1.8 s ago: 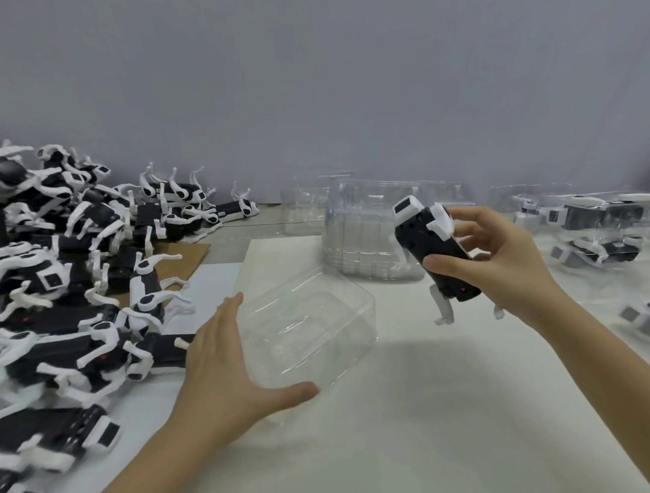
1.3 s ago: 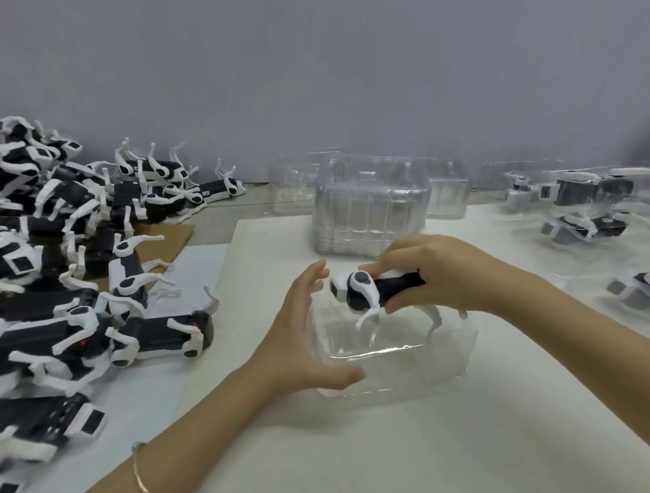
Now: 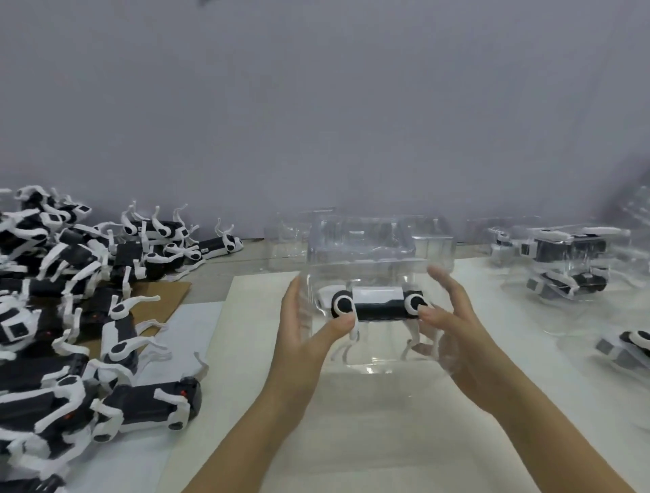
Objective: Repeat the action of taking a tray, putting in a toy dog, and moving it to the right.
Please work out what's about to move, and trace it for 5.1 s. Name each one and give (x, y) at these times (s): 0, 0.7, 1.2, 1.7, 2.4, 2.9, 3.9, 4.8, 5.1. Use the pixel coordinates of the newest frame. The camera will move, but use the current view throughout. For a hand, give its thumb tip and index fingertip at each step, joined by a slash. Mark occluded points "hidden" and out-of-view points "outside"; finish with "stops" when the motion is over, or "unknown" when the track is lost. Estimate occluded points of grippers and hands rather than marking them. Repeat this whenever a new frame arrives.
black and white toy robot dog: (376, 304) (348, 284) hidden hidden (402, 318) (518, 399) outside stops
clear plastic tray: (376, 320) (342, 297) hidden hidden (401, 324) (517, 389) outside stops
left hand: (364, 320)/(313, 269) (297, 243)/(264, 196) unknown
right hand: (418, 319)/(420, 264) (372, 287)/(370, 250) unknown

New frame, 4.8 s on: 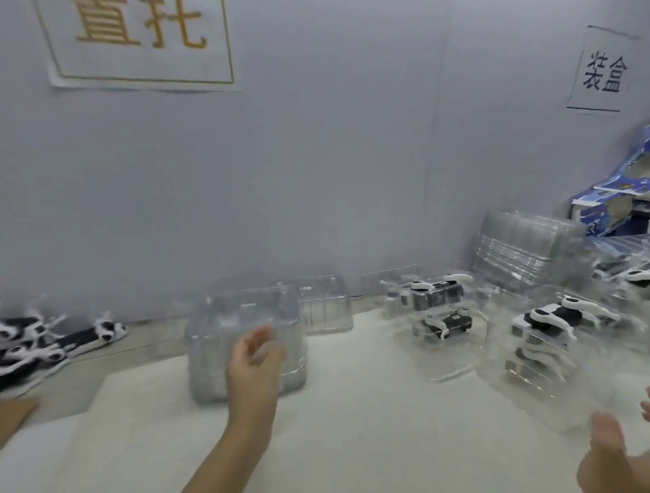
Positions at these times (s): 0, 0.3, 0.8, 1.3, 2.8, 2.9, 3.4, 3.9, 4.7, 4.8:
stack of clear plastic trays: (247, 344) (247, 344) (248, 342) (246, 342) (262, 329) (257, 331) (229, 347) hidden hidden hidden
clear plastic tray: hidden hidden hidden hidden hidden hidden (331, 259) (222, 346) (217, 336) (217, 335)
left hand: (279, 346)/(268, 331) (241, 371)/(178, 336) (249, 376)/(209, 341) (248, 376)/(209, 348) (262, 348)/(239, 330) (261, 344)/(236, 330) (207, 363)/(208, 391) (210, 325)/(223, 319) (193, 314)/(215, 303) (193, 315)/(214, 302)
right hand: (587, 393)/(594, 373) (264, 348)/(265, 310) (218, 354)/(249, 337) (205, 332)/(241, 310) (269, 348)/(301, 287) (266, 344)/(295, 282) (322, 264)/(365, 221) (211, 322)/(253, 281) (223, 329)/(246, 273) (225, 329)/(247, 272)

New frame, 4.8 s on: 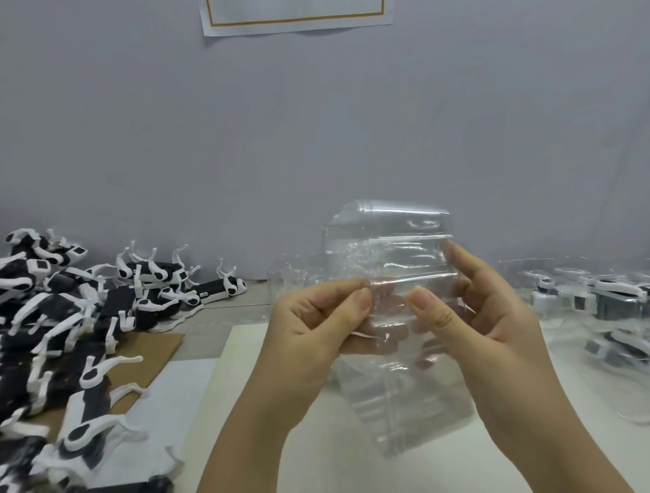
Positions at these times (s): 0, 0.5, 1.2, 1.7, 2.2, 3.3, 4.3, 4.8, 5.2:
clear plastic tray: (404, 323) (416, 313) (415, 319) (547, 270) outside outside outside outside outside
clear plastic tray: hidden hidden hidden (354, 269) (329, 266) hidden hidden hidden hidden
black and white toy robot dog: hidden hidden hidden hidden hidden hidden hidden (473, 392) (492, 370)
left hand: (369, 291)/(392, 277) (389, 301)/(386, 298) (398, 304)/(395, 271) (295, 254)/(303, 236) (298, 283)/(293, 276) unknown
right hand: (422, 318)/(434, 244) (428, 306)/(455, 230) (420, 301)/(453, 229) (573, 247)/(610, 181) (404, 378)/(467, 272) unknown

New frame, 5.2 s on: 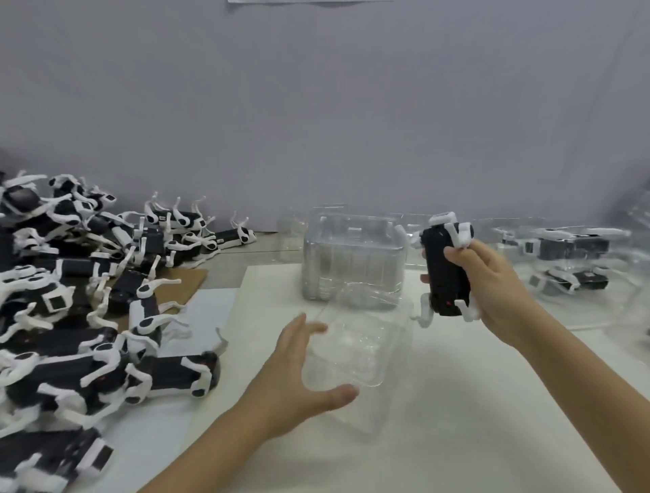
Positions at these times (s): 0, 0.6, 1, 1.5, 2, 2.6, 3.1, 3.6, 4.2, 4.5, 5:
clear plastic tray: (355, 356) (411, 416) (386, 362) (386, 373) (384, 375) (386, 367) (390, 370) (381, 309) (398, 300) (410, 302) (462, 306)
black and white toy robot dog: (447, 268) (401, 290) (402, 287) (378, 331) (378, 335) (375, 348) (385, 350) (383, 296) (405, 298) (408, 297) (430, 291)
left hand: (359, 401)/(337, 326) (367, 434)/(366, 362) (369, 378)/(350, 322) (350, 384)/(334, 306) (346, 385)/(330, 312) (351, 401)/(330, 321) (357, 380)/(306, 294) (362, 304)/(320, 252) (335, 255)/(345, 219) (327, 262)/(338, 236) (446, 305)/(440, 277)
right hand: (444, 253)/(434, 249) (398, 276)/(389, 274) (396, 279)/(396, 254) (365, 331)/(351, 321) (368, 334)/(350, 322) (371, 347)/(355, 333) (403, 296)/(403, 271) (419, 310)/(445, 261) (435, 311)/(434, 294) (424, 319)/(390, 321) (403, 339)/(387, 326)

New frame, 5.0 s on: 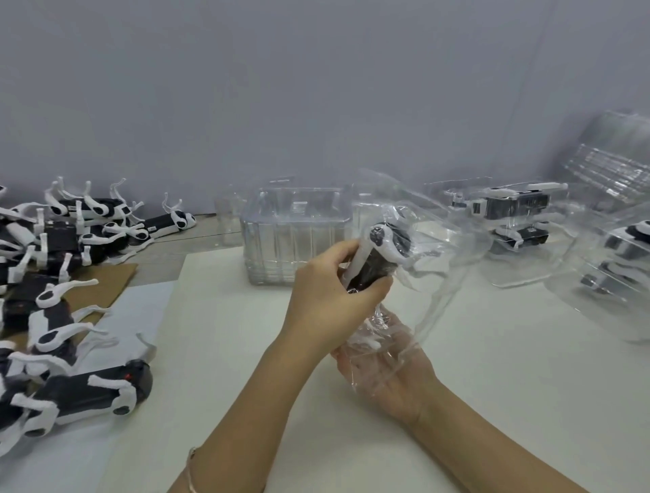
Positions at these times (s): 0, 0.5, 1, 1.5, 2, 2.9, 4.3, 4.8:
clear plastic tray: (406, 280) (365, 259) (364, 282) (369, 259) (360, 283) (526, 334) (624, 278) hidden
black and white toy robot dog: (372, 266) (381, 261) (361, 271) (366, 265) (359, 275) (529, 318) (635, 264) hidden
left hand: (392, 279)/(383, 249) (262, 208)/(293, 206) (339, 272)/(294, 223) (333, 289)/(287, 221) (316, 309)/(273, 296) (496, 361)/(423, 285) (317, 249)/(247, 221) (304, 263)/(246, 233)
right hand: (350, 320)/(332, 307) (411, 270)/(418, 244) (390, 281)/(432, 234) (389, 293)/(442, 240) (394, 297)/(447, 277) outside (417, 229)/(424, 203) (256, 237)/(290, 222)

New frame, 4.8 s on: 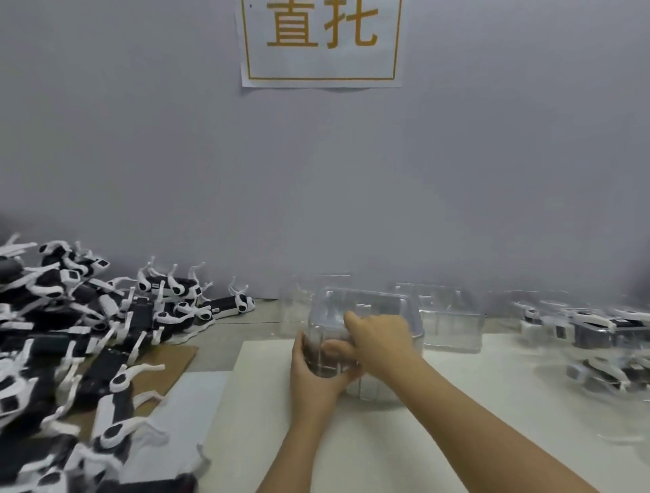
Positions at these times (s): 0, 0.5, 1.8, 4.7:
stack of clear plastic trays: (364, 343) (374, 354) stops
clear plastic tray: hidden (375, 332) (390, 282) hidden
left hand: (369, 376)/(308, 330) (374, 382)/(322, 331) (336, 310)/(313, 293) unknown
right hand: (321, 341)/(356, 328) (344, 333)/(376, 325) (365, 289)/(389, 286) unknown

